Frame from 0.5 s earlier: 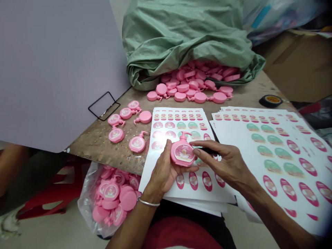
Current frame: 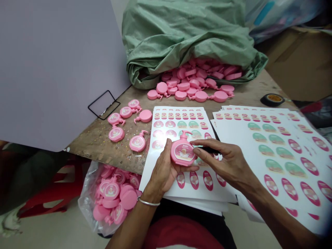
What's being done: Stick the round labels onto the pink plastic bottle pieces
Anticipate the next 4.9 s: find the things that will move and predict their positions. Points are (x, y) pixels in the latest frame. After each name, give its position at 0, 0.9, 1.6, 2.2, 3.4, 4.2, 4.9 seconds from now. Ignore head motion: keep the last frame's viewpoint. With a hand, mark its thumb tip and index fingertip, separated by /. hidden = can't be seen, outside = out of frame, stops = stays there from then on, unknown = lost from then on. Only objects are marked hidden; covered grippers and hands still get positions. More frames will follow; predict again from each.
pink plastic bottle piece: (183, 152) (182, 152) (183, 152) (187, 156) (126, 127) stops
pink plastic bottle piece: (201, 96) (201, 96) (201, 96) (201, 96) (195, 96) (153, 125) (156, 126)
small black tweezers: (209, 149) (208, 149) (208, 149) (204, 135) hidden (168, 139) (169, 141)
left hand: (171, 139)/(186, 140) (170, 138)/(187, 139) (177, 140)/(187, 139) (191, 156)/(191, 145) (147, 125)/(146, 118) (159, 123)/(157, 119) (162, 124)/(160, 121)
right hand: (194, 150)/(189, 143) (194, 150)/(190, 143) (194, 149)/(190, 141) (185, 147)/(199, 118) (189, 101)/(191, 109) (167, 139)/(168, 141) (167, 141)/(168, 144)

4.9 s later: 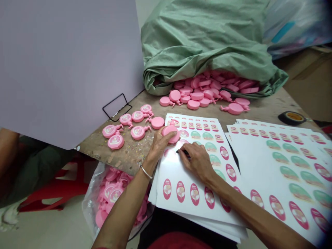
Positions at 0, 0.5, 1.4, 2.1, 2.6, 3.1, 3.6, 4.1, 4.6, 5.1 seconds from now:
pink plastic bottle piece: (171, 134) (169, 133) (186, 149) (185, 149) (186, 149) (185, 150) (149, 145) (141, 134) (141, 137) (141, 137)
pink plastic bottle piece: (235, 109) (235, 109) (235, 109) (235, 109) (235, 109) (235, 109) (235, 109) (236, 102) (221, 107) (154, 140)
small black tweezers: (183, 151) (199, 148) (214, 150) (213, 149) (214, 149) (216, 138) (237, 111) (224, 119) (209, 128) (192, 138)
round pink label: (170, 154) (178, 146) (189, 149) (188, 149) (188, 149) (186, 149) hidden hidden hidden hidden
left hand: (178, 132)/(174, 129) (175, 128)/(173, 125) (175, 134)/(191, 138) (175, 134)/(190, 138) (173, 133)/(190, 136) (194, 150)/(192, 141) (152, 135)/(153, 136) (164, 131)/(163, 131) (187, 138)/(185, 135) (158, 134)/(157, 131)
right hand: (181, 150)/(182, 154) (186, 147)/(187, 145) (199, 148)/(195, 141) (198, 148)/(194, 142) (199, 147)/(196, 141) (205, 140)/(206, 129) (225, 110)/(232, 107) (231, 108)/(240, 103) (218, 107)/(224, 110) (188, 135)/(188, 137)

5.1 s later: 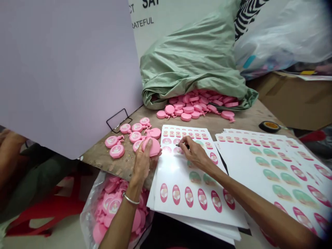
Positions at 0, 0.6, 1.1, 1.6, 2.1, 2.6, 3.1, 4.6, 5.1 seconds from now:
pink plastic bottle piece: (151, 147) (172, 138) (172, 138) (171, 138) (181, 151) (182, 154) (182, 153) (182, 152) (181, 156)
small black tweezers: (183, 145) (189, 147) (190, 149) (190, 149) (202, 149) (203, 152) (203, 152) (201, 150) (209, 135)
left hand: (154, 141)/(154, 139) (176, 133)/(176, 135) (176, 133)/(176, 136) (175, 133)/(175, 134) (170, 139)/(183, 142) (171, 141)/(185, 146) (172, 141)/(184, 143) (188, 150)/(188, 146) (186, 157)/(186, 151)
right hand: (180, 142)/(180, 144) (187, 146)/(187, 149) (187, 148)/(188, 151) (184, 148)/(187, 148) (189, 148)/(185, 144) (190, 150)/(186, 146) (191, 151)/(187, 146) (193, 148)/(189, 143) (193, 138)/(199, 128)

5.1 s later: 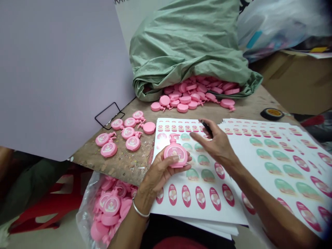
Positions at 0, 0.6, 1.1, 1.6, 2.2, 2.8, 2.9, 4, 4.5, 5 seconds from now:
pink plastic bottle piece: (133, 143) (133, 143) (134, 134) stops
pink plastic bottle piece: (175, 156) (166, 146) (120, 138) stops
pink plastic bottle piece: (183, 108) (183, 108) (180, 106) (173, 141) (151, 151) (154, 157) (155, 158) (158, 164) (171, 166) (171, 167)
small black tweezers: (207, 129) (201, 119) (195, 133) (185, 154) (173, 142) (174, 150) (173, 150) hidden (195, 159) (192, 159)
round pink label: (175, 154) (166, 144) hidden hidden hidden hidden hidden hidden hidden hidden
round pink label: hidden hidden (161, 146) hidden hidden hidden hidden (169, 136) (175, 164) (172, 166)
left hand: (180, 156)/(182, 148) (165, 138)/(171, 139) (137, 131)/(132, 128) (167, 134)/(179, 133) (154, 144)/(154, 142) (157, 149)/(158, 148) (158, 152)/(159, 150) (162, 156)/(163, 152) (162, 151)/(177, 154) (162, 150)/(176, 150)
right hand: (189, 133)/(196, 120) (192, 121)/(193, 120) (178, 107)/(185, 106) (176, 141)/(175, 149) (171, 142)/(172, 143) (171, 148)/(172, 151) (170, 149)/(173, 151) (174, 134)/(174, 134) (183, 162)/(177, 154) (179, 165)/(174, 154)

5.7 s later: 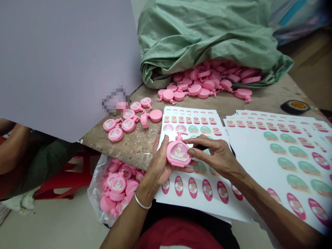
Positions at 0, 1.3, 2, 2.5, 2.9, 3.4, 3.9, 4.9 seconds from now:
pink plastic bottle piece: (178, 154) (178, 153) (175, 153) (181, 159) (154, 141) (139, 128) (139, 135) (139, 135)
pink plastic bottle piece: (179, 95) (179, 95) (179, 95) (179, 95) (179, 95) (178, 95) (168, 138) (175, 139)
small black tweezers: (201, 147) (200, 146) (197, 147) (207, 124) (201, 105) (182, 96) (194, 122) (195, 134)
round pink label: (179, 152) (179, 152) (176, 151) (181, 158) (153, 139) hidden hidden hidden
white sticker sheet: (193, 152) (193, 152) (193, 152) (193, 152) (193, 152) (193, 152) (193, 152) (192, 159)
left hand: (168, 136)/(186, 139) (167, 135)/(186, 139) (184, 154)/(183, 144) (190, 168)/(188, 152) (159, 132)/(160, 135) (148, 119)/(149, 121) (175, 131)/(173, 131) (182, 132)/(182, 130)
right hand: (187, 150)/(183, 141) (186, 150)/(183, 144) (188, 147)/(184, 141) (184, 131)/(196, 113) (191, 104)/(193, 103) (175, 103)/(180, 93) (193, 121)/(192, 123) (193, 132)/(194, 135)

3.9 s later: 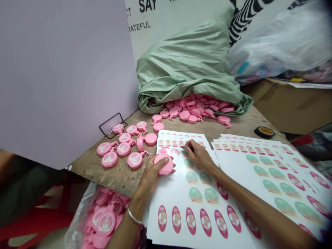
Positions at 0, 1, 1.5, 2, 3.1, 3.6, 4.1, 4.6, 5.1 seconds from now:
pink plastic bottle piece: (163, 164) (170, 164) (171, 164) (171, 163) (172, 166) (173, 166) (173, 166) (173, 166) (164, 171)
small black tweezers: (187, 147) (189, 158) (187, 154) (196, 159) (196, 164) (195, 163) (195, 162) (198, 152) (196, 139)
round pink label: (175, 153) (175, 154) (175, 155) (175, 160) (173, 164) (173, 164) (173, 164) (173, 164) (164, 169)
white sticker sheet: (187, 178) (187, 187) stops
left hand: (170, 157)/(169, 157) (176, 158)/(176, 155) unknown
right hand: (185, 146)/(185, 148) (186, 157)/(187, 160) (180, 153)/(185, 155) (183, 157)/(179, 154) (181, 161)/(178, 157) (180, 161)/(178, 157) (180, 160)/(178, 156) (187, 155)/(187, 144) (180, 143)/(185, 133)

